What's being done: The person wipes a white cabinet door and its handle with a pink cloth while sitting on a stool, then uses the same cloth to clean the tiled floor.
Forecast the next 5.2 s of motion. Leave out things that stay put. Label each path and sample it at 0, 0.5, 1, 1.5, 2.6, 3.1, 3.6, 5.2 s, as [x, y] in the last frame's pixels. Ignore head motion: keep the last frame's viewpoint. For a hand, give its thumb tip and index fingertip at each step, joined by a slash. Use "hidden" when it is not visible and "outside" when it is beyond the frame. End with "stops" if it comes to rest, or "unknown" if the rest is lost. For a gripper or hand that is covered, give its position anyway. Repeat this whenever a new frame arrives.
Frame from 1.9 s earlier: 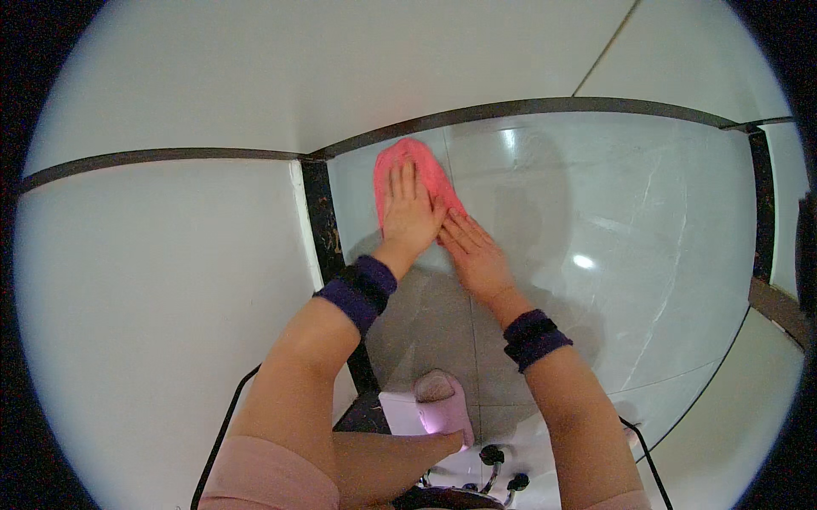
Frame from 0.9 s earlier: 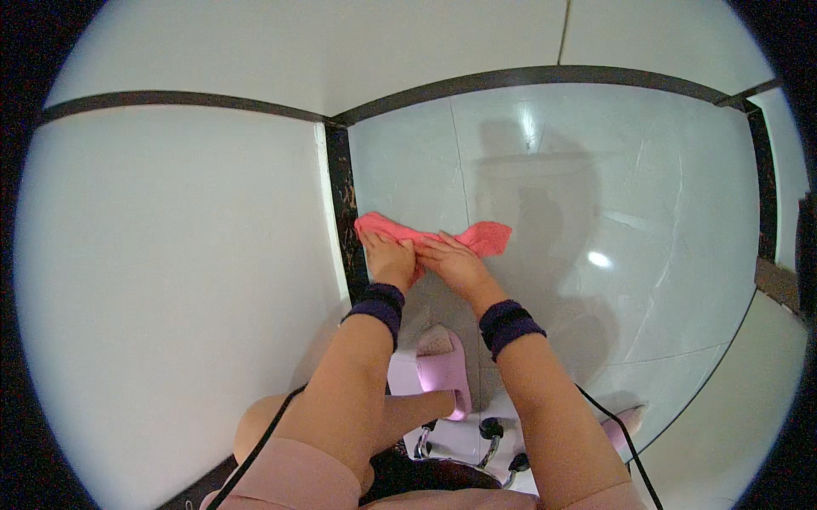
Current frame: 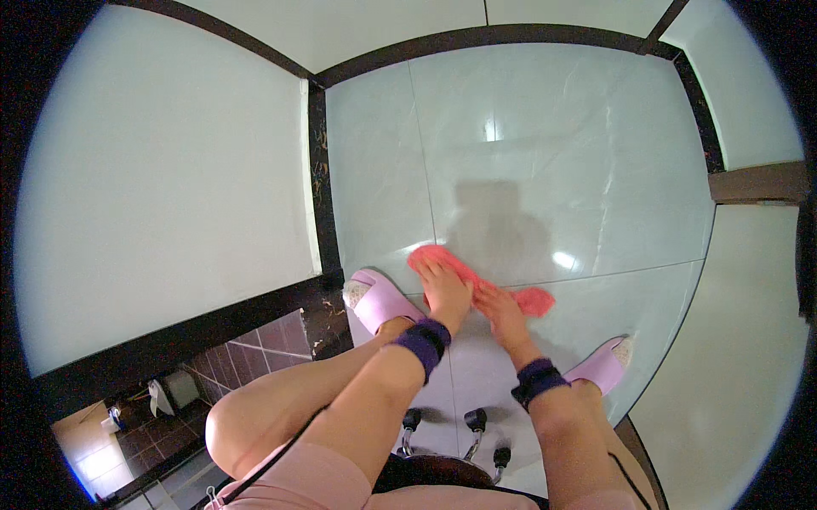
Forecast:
pink cloth: [472, 279] [484, 250] [437, 217] [436, 238] [454, 303] [451, 375] [473, 393] [467, 281]
left hand: [464, 283]/[435, 265] [498, 248]/[485, 213] [439, 195]/[421, 167] [448, 236]/[435, 206] [455, 308]/[428, 286] [453, 375]/[450, 358] [455, 381]/[455, 363] [429, 257]/[420, 249]
right hand: [486, 318]/[471, 306] [492, 314]/[495, 285] [454, 257]/[448, 225] [454, 285]/[448, 265] [493, 334]/[472, 314] [483, 398]/[476, 386] [477, 394]/[465, 376] [501, 303]/[513, 280]

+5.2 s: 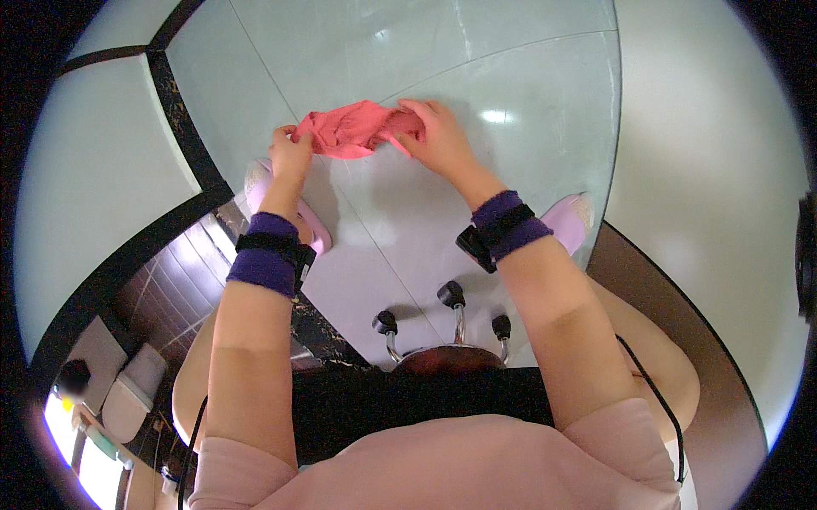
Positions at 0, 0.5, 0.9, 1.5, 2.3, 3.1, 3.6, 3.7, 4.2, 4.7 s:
pink cloth: [355, 129] [362, 136] [390, 187] [409, 207] [413, 211] [415, 146] [402, 199] [394, 173] [342, 287] [419, 119]
left hand: [309, 127]/[300, 125] [374, 189]/[373, 160] [423, 276]/[431, 262] [431, 260]/[429, 256] [380, 230]/[366, 218] [395, 140]/[408, 131] [385, 187]/[388, 186] [404, 180]/[410, 177] [347, 264]/[346, 262] [383, 102]/[395, 88]
right hand: [397, 131]/[401, 103] [403, 167]/[382, 144] [422, 202]/[408, 187] [445, 226]/[433, 212] [438, 222]/[422, 205] [431, 172]/[428, 156] [420, 213]/[409, 197] [444, 197]/[435, 175] [358, 303]/[356, 288] [443, 145]/[444, 117]

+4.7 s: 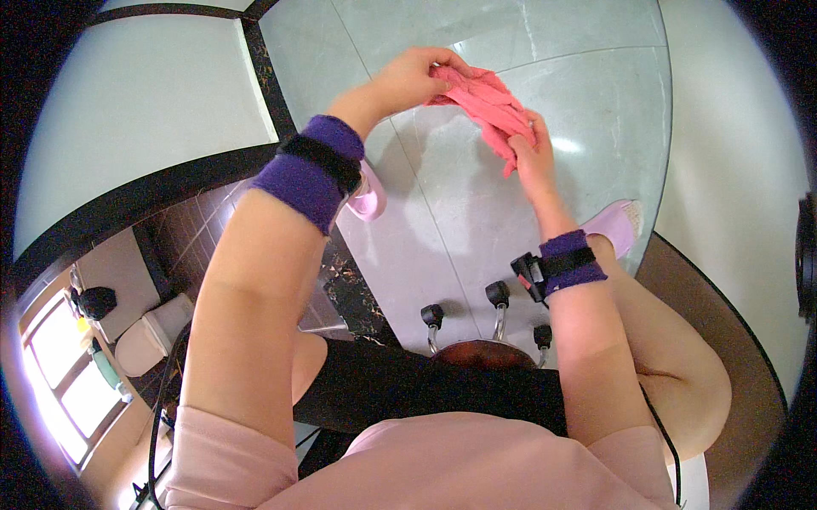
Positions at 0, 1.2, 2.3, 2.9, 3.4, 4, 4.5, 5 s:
pink cloth: [485, 107] [384, 151] [453, 227] [425, 171] [482, 82] [417, 181] [380, 129] [474, 107]
left hand: [454, 87]/[465, 76] [374, 176]/[372, 158] [440, 232]/[445, 215] [426, 209]/[414, 187] [452, 101]/[462, 76] [407, 215]/[403, 187] [402, 156]/[382, 135] [473, 149]/[468, 116]
right hand: [505, 134]/[507, 110] [404, 184]/[390, 169] [471, 227]/[456, 211] [426, 185]/[408, 165] [480, 90]/[478, 63] [428, 198]/[413, 177] [381, 136]/[367, 126] [481, 130]/[473, 104]

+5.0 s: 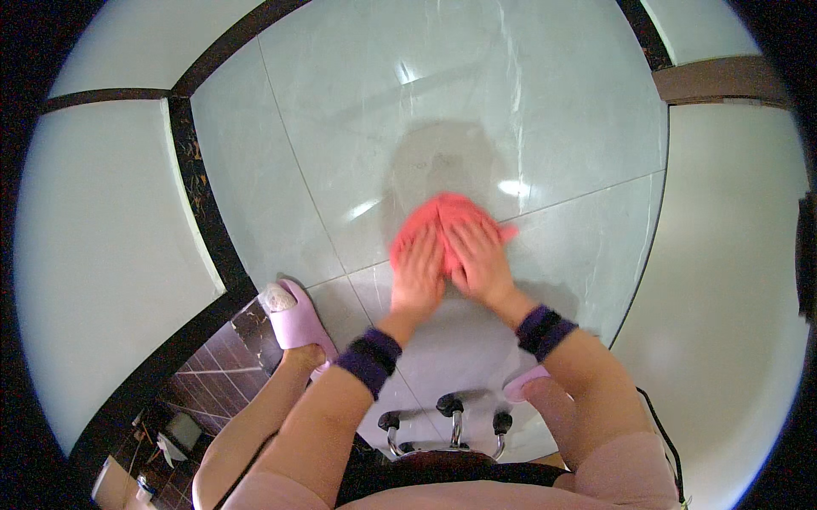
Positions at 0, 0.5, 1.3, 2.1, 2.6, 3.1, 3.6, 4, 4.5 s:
pink cloth: [446, 232] [395, 265] [605, 127] [554, 296] [550, 287] [536, 296] [610, 224] [571, 319] [500, 292]
left hand: [440, 276]/[437, 240] [419, 301]/[396, 276] [591, 159]/[594, 133] [522, 304]/[544, 300] [519, 300]/[531, 292] [518, 292]/[532, 287] [575, 238]/[598, 221] [554, 327]/[566, 323] [501, 319]/[514, 315]
right hand: [453, 265]/[447, 233] [402, 298]/[385, 273] [601, 133]/[609, 111] [546, 305]/[566, 293] [550, 315]/[552, 292] [550, 308]/[548, 294] [603, 253]/[605, 226] [548, 345]/[572, 324] [523, 330]/[520, 321]

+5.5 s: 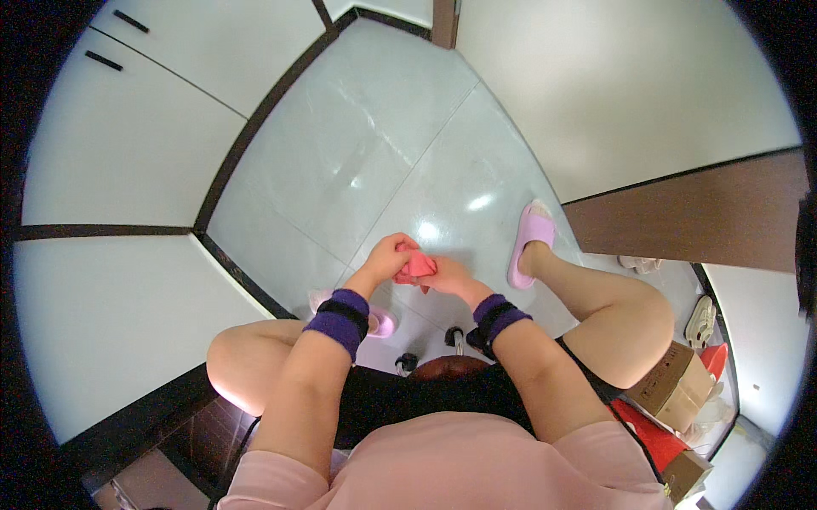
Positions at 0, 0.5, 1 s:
pink cloth: [415, 266] [407, 192] [505, 173]
left hand: [412, 256]/[420, 251] [383, 173]/[387, 167] [496, 142]/[496, 143]
right hand: [416, 287]/[420, 271] [417, 202]/[423, 184] [520, 183]/[529, 172]

